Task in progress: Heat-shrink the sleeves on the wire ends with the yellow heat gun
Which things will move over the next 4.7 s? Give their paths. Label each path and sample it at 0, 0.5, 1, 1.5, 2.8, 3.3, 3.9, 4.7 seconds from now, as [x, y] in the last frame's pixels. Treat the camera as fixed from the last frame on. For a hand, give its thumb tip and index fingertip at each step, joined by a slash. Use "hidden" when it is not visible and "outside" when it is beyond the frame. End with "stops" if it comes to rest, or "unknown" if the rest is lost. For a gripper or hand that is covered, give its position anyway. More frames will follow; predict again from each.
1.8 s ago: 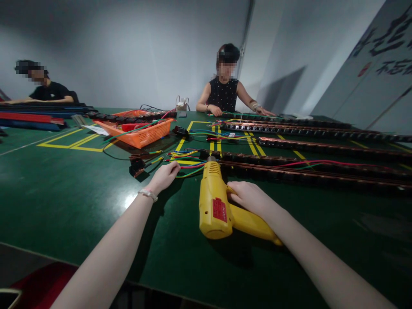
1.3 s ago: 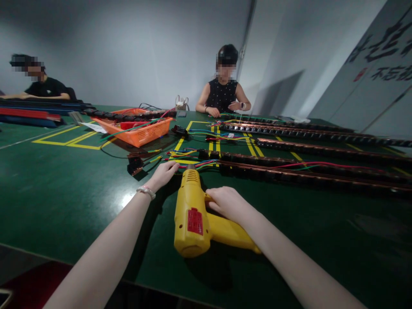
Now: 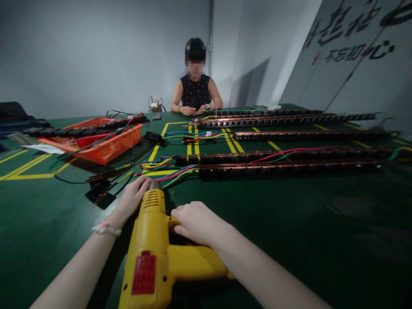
yellow heat gun: [156, 255] [174, 240] [201, 226] [206, 225] [162, 247] [158, 245] [184, 232] [204, 219]
right hand: [174, 225]/[177, 222] [186, 218]/[189, 217] [208, 209]/[210, 211] [217, 206]/[217, 208] [175, 219]/[178, 216] [172, 219]/[177, 215] [195, 211]/[197, 212] [212, 201]/[211, 203]

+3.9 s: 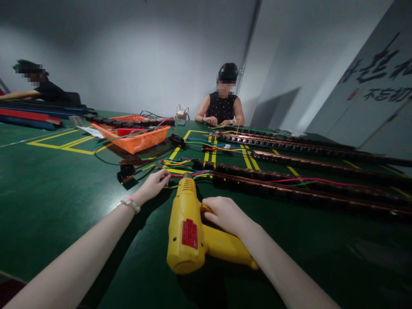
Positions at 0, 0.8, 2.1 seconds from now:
yellow heat gun: [192, 229] [211, 223] [177, 230]
right hand: [205, 212]/[207, 214] [222, 208]/[221, 210] [192, 213]/[195, 214]

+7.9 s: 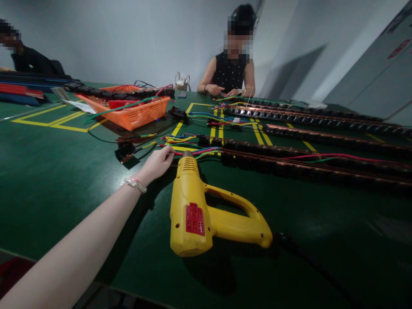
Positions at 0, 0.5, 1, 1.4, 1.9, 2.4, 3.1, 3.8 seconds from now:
yellow heat gun: [198, 211] [198, 211] [198, 211] [198, 212] [216, 207] [224, 210] [177, 214] [184, 212]

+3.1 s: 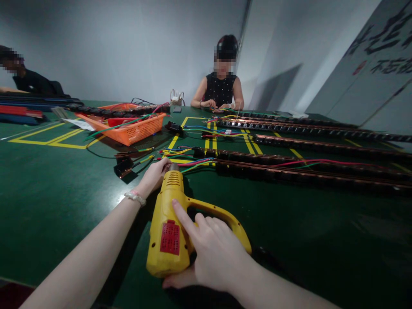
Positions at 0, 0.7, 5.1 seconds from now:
yellow heat gun: [175, 227] [182, 223] [205, 212]
bundle of colored wires: [191, 164] [192, 165] [182, 168]
left hand: [171, 166]/[172, 167] [173, 166]/[172, 168] [166, 160]/[167, 154]
right hand: [161, 290]/[175, 200] [180, 280]/[186, 194] [200, 263]/[212, 190]

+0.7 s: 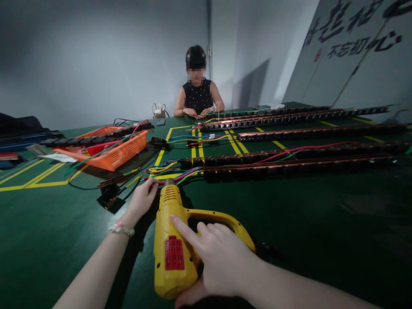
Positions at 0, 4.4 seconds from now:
yellow heat gun: [178, 242] [200, 224]
bundle of colored wires: [180, 178] [169, 183]
left hand: [159, 183]/[160, 185] [151, 179]/[151, 173]
right hand: outside/[173, 213] [194, 288]/[197, 204]

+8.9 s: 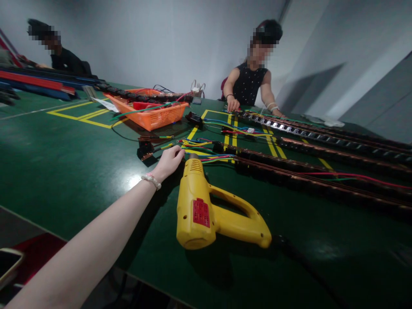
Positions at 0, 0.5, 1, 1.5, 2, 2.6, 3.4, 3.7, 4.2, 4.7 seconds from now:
yellow heat gun: [202, 209] [203, 207] [181, 207] [198, 205] [225, 206] [232, 207] [208, 207] [183, 204] [178, 204] [210, 208]
bundle of colored wires: [207, 159] [207, 158] [206, 159] [205, 158] [199, 159] [200, 160] [198, 157] [206, 158] [207, 159] [200, 159]

